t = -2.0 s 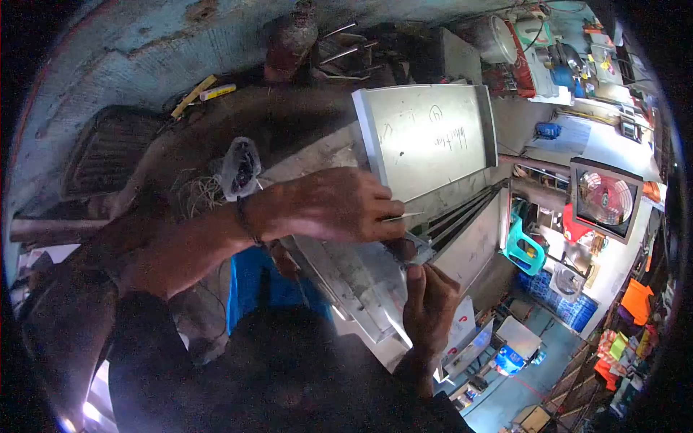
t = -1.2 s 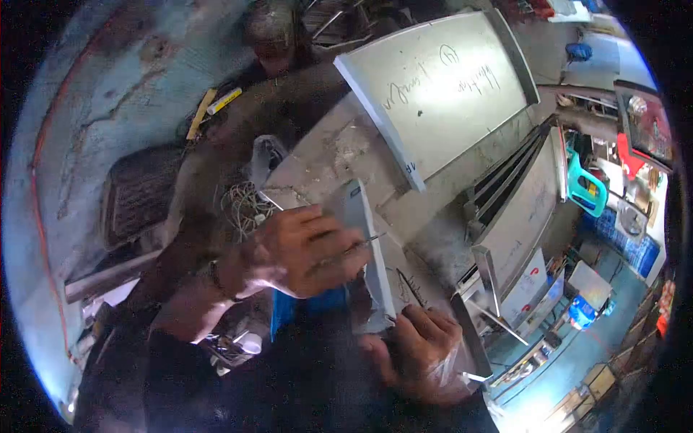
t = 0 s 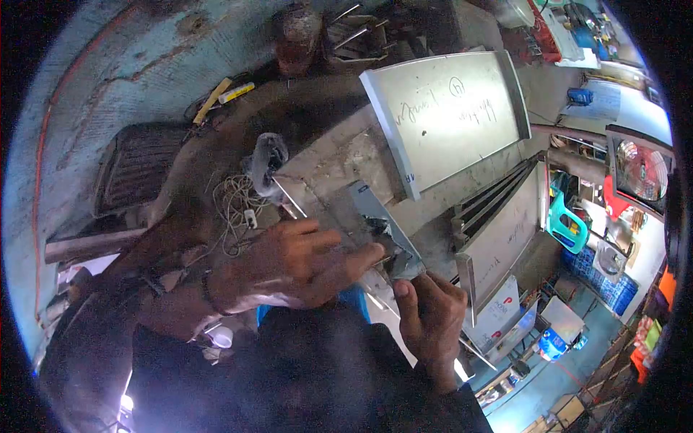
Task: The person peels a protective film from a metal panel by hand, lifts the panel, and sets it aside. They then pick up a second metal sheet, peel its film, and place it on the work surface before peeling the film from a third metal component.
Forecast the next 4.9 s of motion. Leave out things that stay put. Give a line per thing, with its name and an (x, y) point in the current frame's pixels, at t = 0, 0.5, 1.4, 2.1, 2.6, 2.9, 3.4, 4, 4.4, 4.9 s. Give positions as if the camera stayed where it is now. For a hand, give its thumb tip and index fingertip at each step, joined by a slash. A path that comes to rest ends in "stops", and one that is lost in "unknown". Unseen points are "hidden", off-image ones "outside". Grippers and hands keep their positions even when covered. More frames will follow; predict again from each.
flanged steel panel with red logo: (388, 247) (397, 250) (406, 253) (401, 250) (414, 252) (401, 252) (404, 251) (406, 256) (412, 248) (409, 240)
small pointed metal blade: (344, 263) (359, 250) (397, 252) (405, 243) (411, 236) (408, 237) (402, 238) (396, 239) (401, 227) (345, 205)
grey protective film: (381, 225) (384, 226) (392, 227) (389, 224) (383, 210) (390, 222) (374, 203) (381, 215) (380, 207) (390, 207)
left hand: (338, 274)/(370, 253) (358, 265)/(384, 249) (382, 263)/(393, 246) (360, 219)/(356, 200) (399, 250)/(401, 236) (376, 245)/(379, 230) (381, 231)/(380, 222) (392, 251)/(382, 239) (392, 239)/(388, 230) (355, 206)/(344, 187)
right hand: (396, 280)/(409, 292) (393, 282)/(412, 296) (402, 275)/(418, 290) (402, 276)/(418, 295) (413, 267)/(425, 284) (400, 276)/(414, 290) (406, 275)/(420, 291) (406, 274)/(421, 290) (416, 265)/(426, 280) (420, 262)/(429, 278)

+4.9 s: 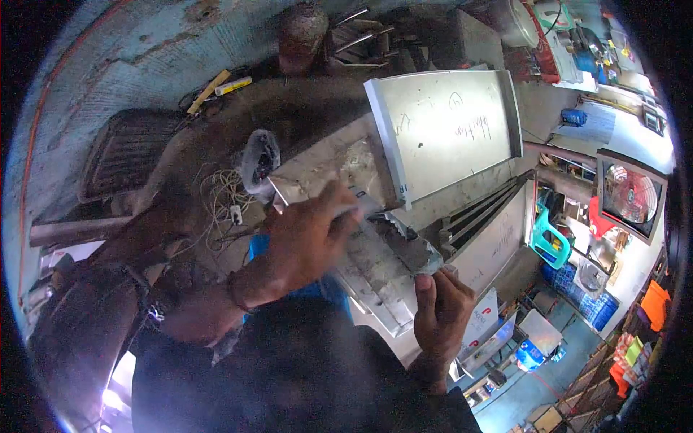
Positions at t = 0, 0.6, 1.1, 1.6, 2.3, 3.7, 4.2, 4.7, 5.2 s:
flanged steel panel with red logo: (405, 251) (412, 255) (409, 248) (405, 244) (407, 245) (402, 247) (395, 246) (405, 285) (415, 297)
small pointed metal blade: (346, 213) (400, 213) (383, 189) (383, 187) (384, 184) (373, 182) (353, 181) (345, 189) (350, 191)
grey protective film: (390, 219) (419, 240) (396, 219) (379, 216) (389, 206) (377, 209) (372, 209) (349, 231) (335, 228)
left hand: (356, 215)/(347, 195) (402, 240)/(404, 225) (385, 211)/(385, 200) (362, 201)/(363, 195) (389, 207)/(384, 196) (368, 211)/(372, 196) (356, 208)/(354, 195) (351, 201)/(337, 206) (356, 200)/(338, 208)
right hand: (415, 272)/(422, 288) (415, 272)/(422, 286) (418, 273)/(423, 281) (417, 273)/(421, 277) (419, 273)/(426, 288) (414, 276)/(423, 287) (406, 281)/(421, 296) (361, 311)/(389, 316) (372, 310)/(393, 310)

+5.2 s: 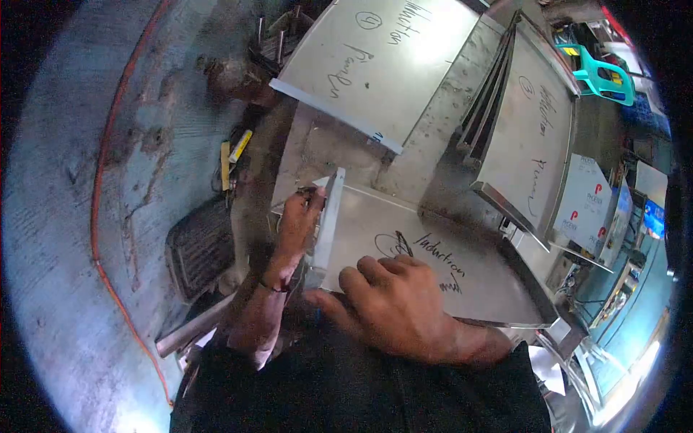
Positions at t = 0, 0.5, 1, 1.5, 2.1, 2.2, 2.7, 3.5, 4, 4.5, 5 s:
flanged steel panel with red logo: (428, 251) (348, 229) (342, 216) (342, 215) (320, 235) (315, 235) (327, 216) (343, 236) (328, 219) (324, 226) (336, 226)
small pointed metal blade: (319, 183) (314, 170) (295, 172) (281, 163) (297, 190) (301, 196) (324, 234) (326, 198) (312, 233) (298, 242) (314, 220)
grey protective film: (328, 222) (348, 193) (325, 189) (317, 185) (294, 227) (288, 229) (282, 203) (339, 240) (338, 238) (315, 241) (340, 228)
left hand: (324, 189)/(326, 202) (334, 197)/(329, 182) (314, 195)/(311, 179) (313, 183)/(308, 176) (286, 251)/(275, 195) (294, 248)/(287, 200) (323, 245)/(309, 234) (325, 217)/(307, 209) (313, 243)/(305, 230) (305, 244)/(289, 243) (313, 230)/(306, 213)
right hand: (320, 303)/(359, 292) (332, 280)/(368, 280) (345, 255)/(378, 262) (341, 255)/(386, 260) (337, 264)/(388, 260) (339, 264)/(386, 260) (352, 261)/(381, 257) (357, 263)/(370, 248) (362, 265)/(361, 242) (346, 262)/(371, 258) (355, 257)/(383, 252)

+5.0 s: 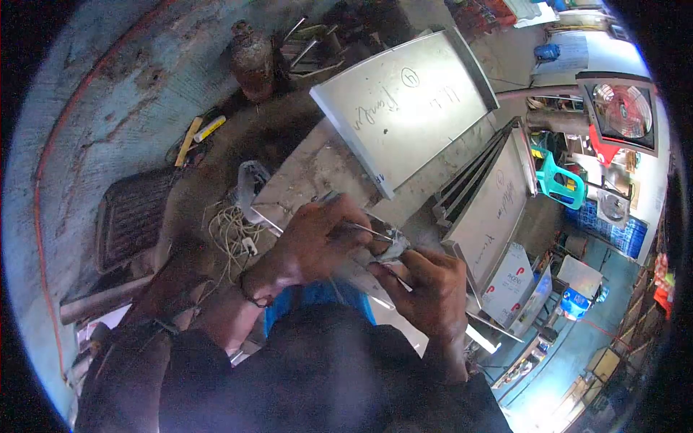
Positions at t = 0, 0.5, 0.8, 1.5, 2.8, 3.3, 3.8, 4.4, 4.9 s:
flanged steel panel with red logo: (379, 242) (388, 241) (418, 234) (395, 268) (385, 263) (375, 265) (372, 265) (372, 246) (372, 246)
small pointed metal blade: (370, 232) (382, 218) (420, 193) (409, 249) (420, 201) (381, 214) (387, 208) (340, 199) (318, 194)
grey protective film: (394, 245) (400, 242) (394, 244) hidden (376, 252) (379, 253) (382, 250) (349, 208) (343, 204)
left hand: (369, 240)/(361, 223) (394, 233)/(378, 220) (432, 212)/(431, 188) (366, 260)/(393, 255) (411, 225)/(412, 212) (371, 249)/(379, 230) (375, 246)/(380, 229) (323, 218)/(325, 204) (327, 203)/(329, 197)
right hand: (380, 273)/(404, 273) (389, 264)/(403, 258) (378, 278)/(405, 280) stops

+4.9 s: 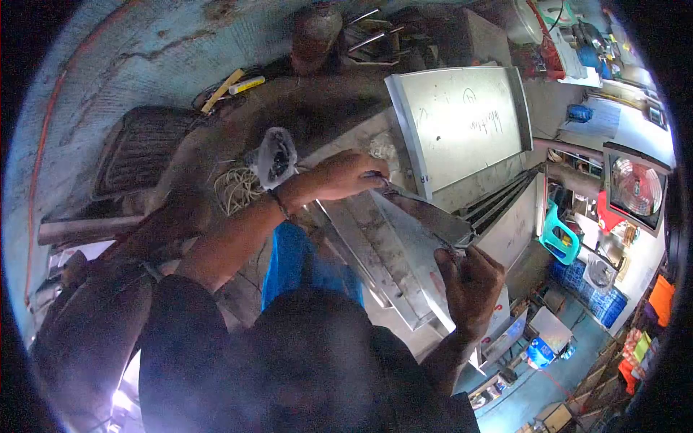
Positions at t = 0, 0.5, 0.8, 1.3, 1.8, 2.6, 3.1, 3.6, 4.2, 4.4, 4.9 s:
flanged steel panel with red logo: (422, 236) (424, 235) (423, 235) (424, 233) (492, 321) (498, 370) (518, 411) (522, 407) stops
small pointed metal blade: (374, 174) (400, 175) (401, 170) (398, 170) (479, 225) (559, 389) (556, 390) (560, 383) (553, 389) (557, 385) (567, 378)
grey protective film: (395, 191) (413, 197) (414, 199) (411, 196) (477, 256) (539, 401) (536, 401) (538, 394) (537, 398) (539, 395) (544, 389)
left hand: (381, 185)/(383, 180) (393, 195)/(397, 186) (395, 190)/(400, 184) (391, 187)/(397, 176) (467, 248)/(464, 233) (538, 400)/(547, 392) (534, 402)/(550, 390) (543, 394)/(549, 385) (536, 399)/(548, 389) (541, 397)/(549, 384) (555, 388)/(558, 376)
right hand: (437, 252)/(456, 269) (437, 258)/(457, 273) (432, 260)/(451, 258) (438, 257)/(457, 255) (494, 360)/(510, 360) (483, 382)/(500, 370) (516, 408)/(531, 409) (517, 405)/(531, 411) (517, 407)/(527, 412) (518, 405)/(528, 409) (523, 403)/(530, 408)

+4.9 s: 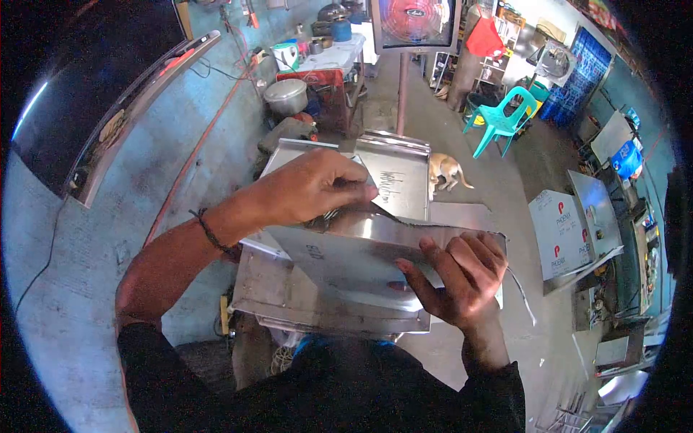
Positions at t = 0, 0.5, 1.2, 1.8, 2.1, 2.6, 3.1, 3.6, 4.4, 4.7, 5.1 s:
flanged steel panel with red logo: (368, 262) (366, 267) (362, 262) (364, 265) (367, 264) (366, 266) (362, 271) (354, 270) (348, 263) (348, 261) (355, 262)
small pointed metal blade: (363, 173) (365, 187) (344, 173) (335, 166) (344, 167) (349, 180) (336, 174) (290, 150) (268, 215) (268, 214) (277, 217)
grey protective film: (390, 214) (392, 221) (377, 215) (374, 212) (363, 209) (363, 210) (355, 212) (330, 205) (293, 214) (300, 213) (300, 214)
left hand: (377, 194)/(345, 196) (367, 222)/(349, 205) (361, 205)/(337, 207) (358, 197)/(331, 202) (360, 194)/(348, 193) (358, 216)/(345, 206) (349, 200)/(341, 202) (310, 174)/(297, 187) (262, 223)/(291, 236) (261, 222)/(294, 227) (288, 222)/(294, 231)
right hand: (410, 259)/(432, 246) (413, 198)/(434, 214) (396, 203)/(431, 232) (395, 207)/(428, 229) (357, 221)/(384, 211) (376, 216)/(384, 217) (364, 212)/(386, 222) (359, 217)/(374, 212) (309, 219)/(333, 206) (318, 221)/(335, 205) (308, 205)/(333, 209)

